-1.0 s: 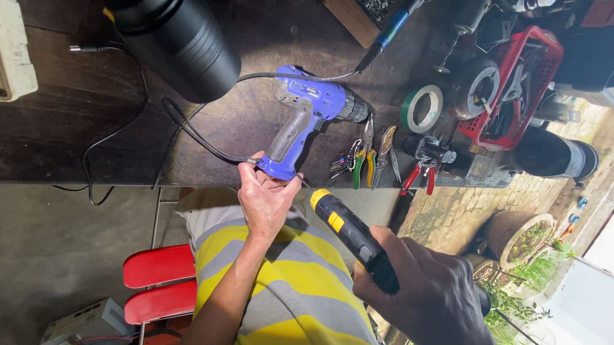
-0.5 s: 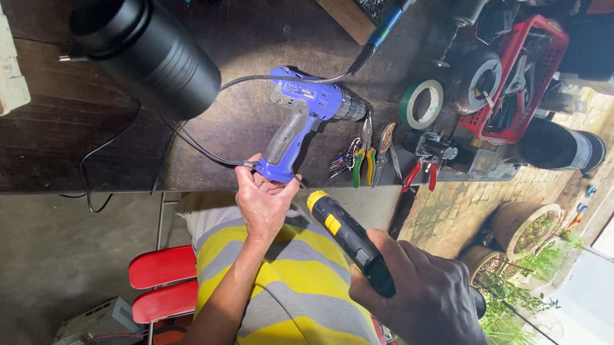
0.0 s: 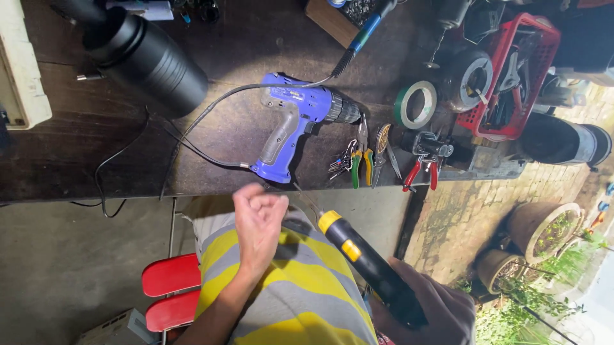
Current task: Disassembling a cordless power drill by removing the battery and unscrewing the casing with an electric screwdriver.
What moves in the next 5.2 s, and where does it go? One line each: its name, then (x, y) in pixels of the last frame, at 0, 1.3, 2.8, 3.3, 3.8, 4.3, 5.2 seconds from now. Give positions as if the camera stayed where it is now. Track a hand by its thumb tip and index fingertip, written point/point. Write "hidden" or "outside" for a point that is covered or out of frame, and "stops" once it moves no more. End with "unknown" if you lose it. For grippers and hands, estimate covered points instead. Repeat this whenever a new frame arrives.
black and yellow electric screwdriver: (366, 261) (353, 210) (316, 176) (314, 176) (359, 203) (353, 219) (349, 203)
left hand: (285, 201)/(253, 181) (284, 152)/(263, 132) (281, 149)/(273, 155) (282, 150)/(269, 158) (297, 149)/(272, 133) stops
right hand: (374, 293)/(390, 264) (364, 246)/(380, 218) (334, 207)/(365, 193) (328, 208)/(351, 183) (368, 242)/(379, 202) (364, 252)/(377, 222) (361, 239)/(375, 194)

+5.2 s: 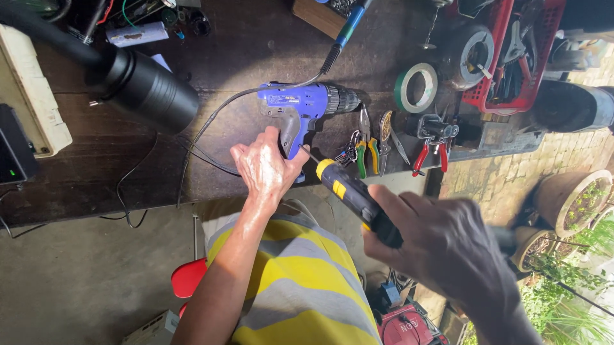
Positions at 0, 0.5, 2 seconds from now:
black and yellow electric screwdriver: (354, 196) (333, 178) hidden
left hand: (304, 147)/(278, 137) (306, 150)/(277, 151) (309, 168)/(281, 154)
right hand: (368, 230)/(378, 186) (341, 217)/(369, 191) unknown

